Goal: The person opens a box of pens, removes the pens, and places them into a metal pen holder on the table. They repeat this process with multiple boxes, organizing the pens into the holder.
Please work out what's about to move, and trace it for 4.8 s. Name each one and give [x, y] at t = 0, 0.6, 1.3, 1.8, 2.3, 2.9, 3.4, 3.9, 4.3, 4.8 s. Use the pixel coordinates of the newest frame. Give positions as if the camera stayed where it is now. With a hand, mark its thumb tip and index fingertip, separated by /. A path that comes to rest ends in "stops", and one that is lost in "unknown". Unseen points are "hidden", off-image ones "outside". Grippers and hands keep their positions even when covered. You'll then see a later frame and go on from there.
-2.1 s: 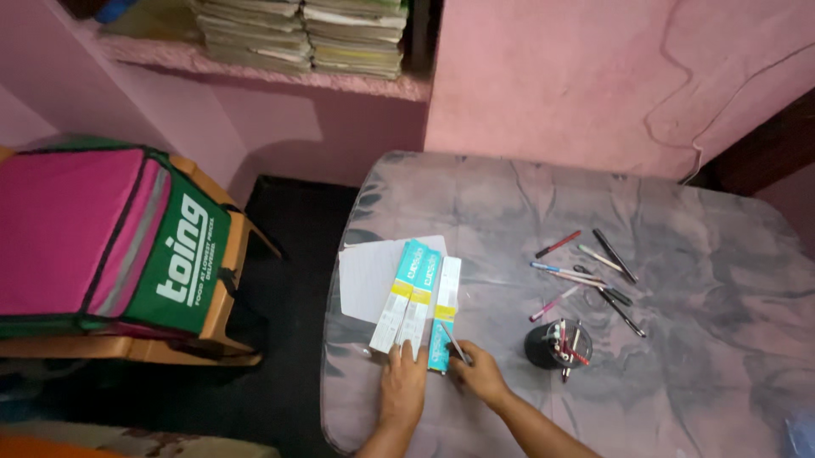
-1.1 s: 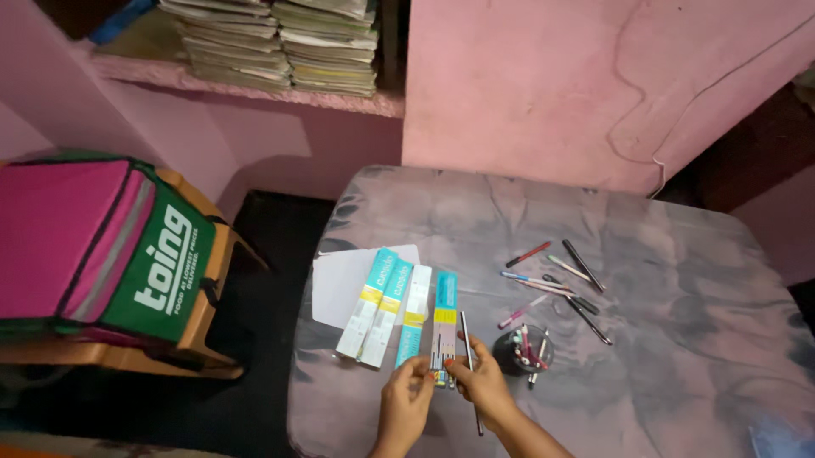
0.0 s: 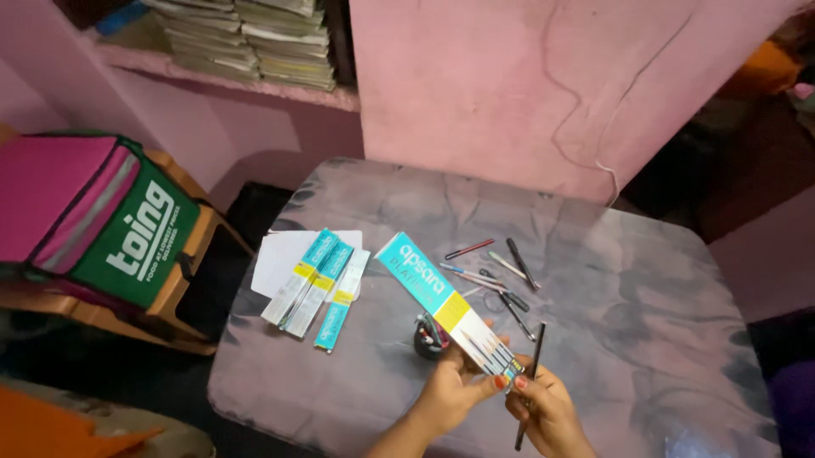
teal Apsara pencil box: [450, 310] [463, 344] [413, 305] [352, 288] [334, 263] [333, 249] [396, 330] [382, 328] [375, 337] [386, 350]
dark striped pencil: [530, 385] [535, 390] [538, 374] [434, 371] [379, 363] [402, 367] [427, 348] [451, 330] [435, 341] [476, 353]
left hand: [498, 377]/[485, 329] [527, 410]/[517, 377] [434, 339]/[446, 319] [382, 328]/[399, 304] [348, 308]/[372, 288] [315, 296]/[358, 281] [376, 369]/[379, 329] [384, 347]/[380, 308] [382, 355]/[403, 325] [388, 375]/[398, 325]
right hand: [518, 379]/[503, 362] [526, 393]/[516, 379] [492, 379]/[495, 357] [412, 361]/[423, 343] [366, 347]/[379, 342] [366, 347]/[379, 350] [377, 341]/[420, 295] [413, 341]/[420, 309] [430, 367]/[428, 331] [443, 366]/[443, 346]

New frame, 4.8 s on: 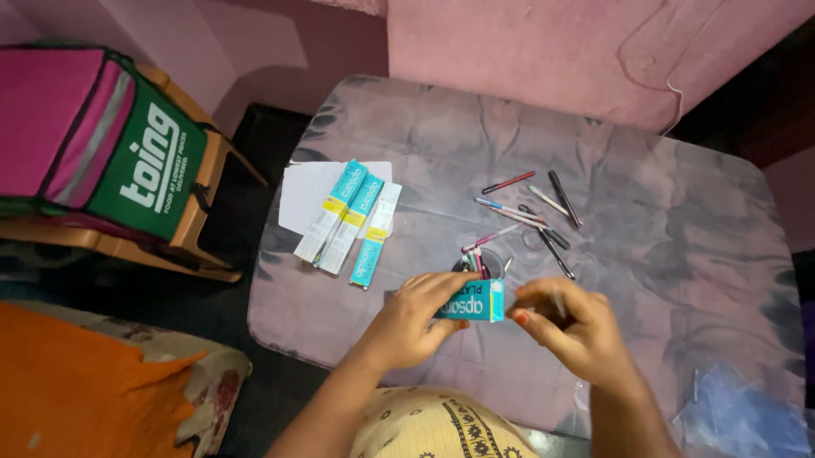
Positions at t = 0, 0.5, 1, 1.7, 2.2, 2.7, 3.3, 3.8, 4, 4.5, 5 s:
teal Apsara pencil box: [461, 300] [454, 335] [459, 306] [443, 272] [460, 299] [452, 286] [457, 284] [425, 264] [420, 256] [416, 254] [425, 261]
dark striped pencil: [558, 303] [525, 349] [517, 375] [525, 323] [526, 303] [531, 310] [534, 283] [499, 279] [565, 282] [500, 345] [466, 297]
left hand: [463, 325]/[475, 274] [444, 362]/[482, 315] [454, 321]/[461, 277] [438, 285]/[452, 261] [452, 310]/[458, 304] [448, 300]/[463, 299] [458, 305]/[440, 277] [424, 279]/[434, 258] [415, 271]/[426, 246] [420, 267]/[427, 247] [435, 282]/[444, 259]
right hand: [521, 315]/[520, 295] [520, 355]/[503, 341] [490, 326]/[498, 313] [481, 297]/[502, 278] [493, 306]/[487, 295] [498, 310]/[486, 296] [479, 295]/[480, 280] [492, 289]/[480, 265] [553, 292]/[563, 273] [493, 340]/[510, 346] [451, 288]/[493, 292]

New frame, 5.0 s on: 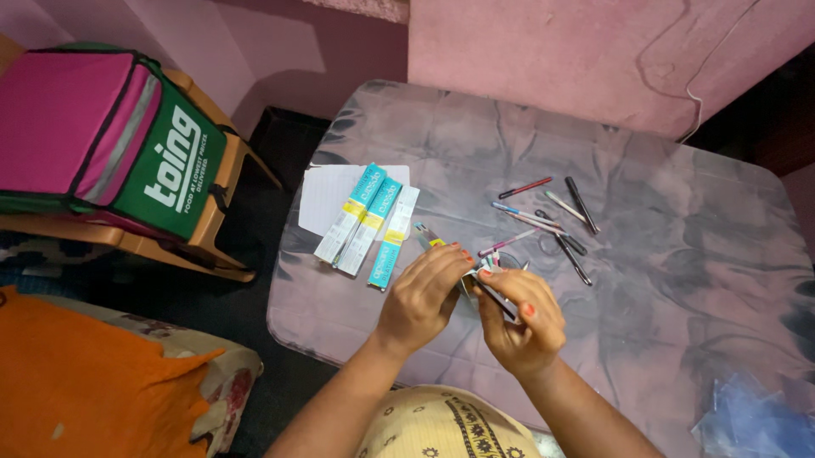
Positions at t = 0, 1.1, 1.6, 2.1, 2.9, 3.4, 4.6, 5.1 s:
teal Apsara pencil box: [448, 261] [441, 269] [443, 265] [458, 272] [461, 268] [460, 267] [442, 267] [412, 239]
left hand: [457, 282]/[468, 259] [431, 288]/[438, 252] [452, 279]/[445, 244] [456, 288]/[459, 244] [466, 284]/[461, 258] [463, 282]/[455, 252] [439, 299]/[425, 254] [408, 293]/[391, 252]
right hand: [476, 288]/[523, 291] [431, 290]/[444, 261] [458, 277]/[460, 252] [476, 281]/[468, 256] [471, 270]/[478, 257] [467, 274]/[472, 256] [465, 261]/[473, 244] [420, 269]/[430, 247]

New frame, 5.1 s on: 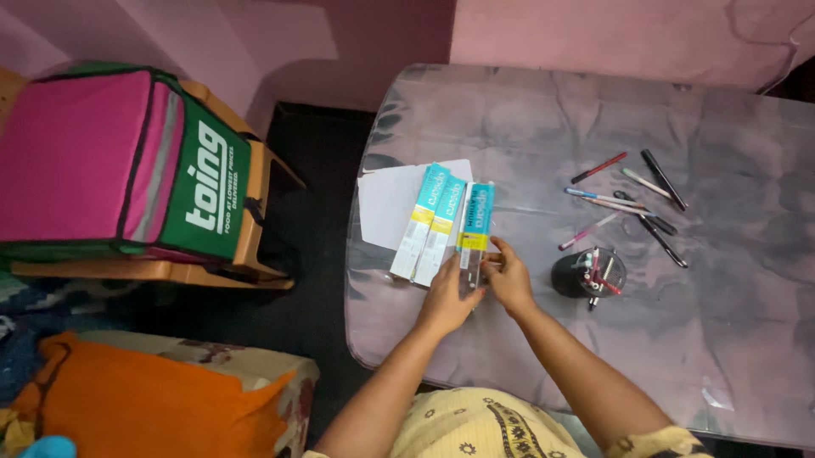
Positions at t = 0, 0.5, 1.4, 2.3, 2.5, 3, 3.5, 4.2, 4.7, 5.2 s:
slim black pen: [663, 243] [663, 243] [663, 243] [663, 243] [663, 243] [676, 233] [682, 286] [715, 283] [637, 260] hidden
left hand: [483, 292]/[457, 251] [484, 295]/[477, 265] [424, 261]/[407, 238] [523, 297]/[510, 253] [538, 316]/[513, 268] [553, 327]/[521, 264] [568, 322]/[533, 262] [602, 267]/[602, 247] [597, 269]/[599, 243] [615, 265]/[614, 250]
right hand: [485, 264]/[492, 238] [486, 258]/[481, 259] [445, 248]/[444, 236] [638, 271]/[655, 244] [693, 293]/[707, 276] [655, 263]/[666, 241] [679, 305]/[675, 297] [704, 291]/[712, 278] [624, 266]/[625, 242] [622, 282]/[615, 264]

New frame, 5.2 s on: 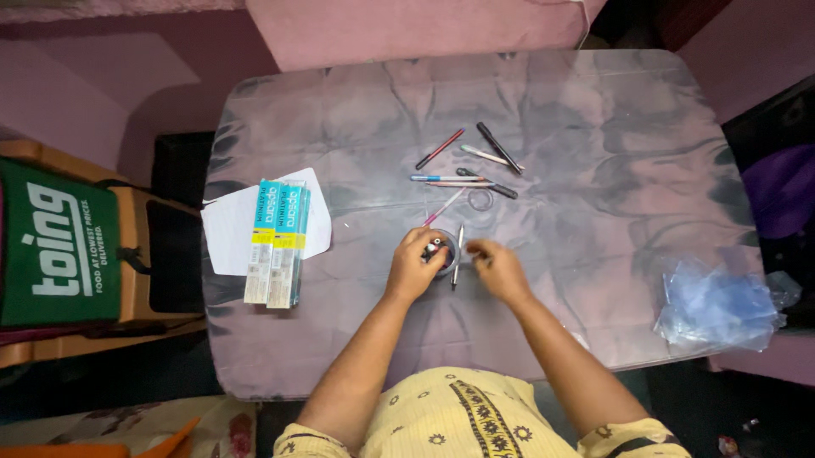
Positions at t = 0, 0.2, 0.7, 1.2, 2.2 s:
white pen: [457, 256] [456, 250] [495, 259] [456, 246] hidden
right hand: [475, 259]/[466, 243] [472, 293]/[453, 278] [490, 281]/[486, 271] [467, 249]/[464, 237] [441, 218]/[437, 204]

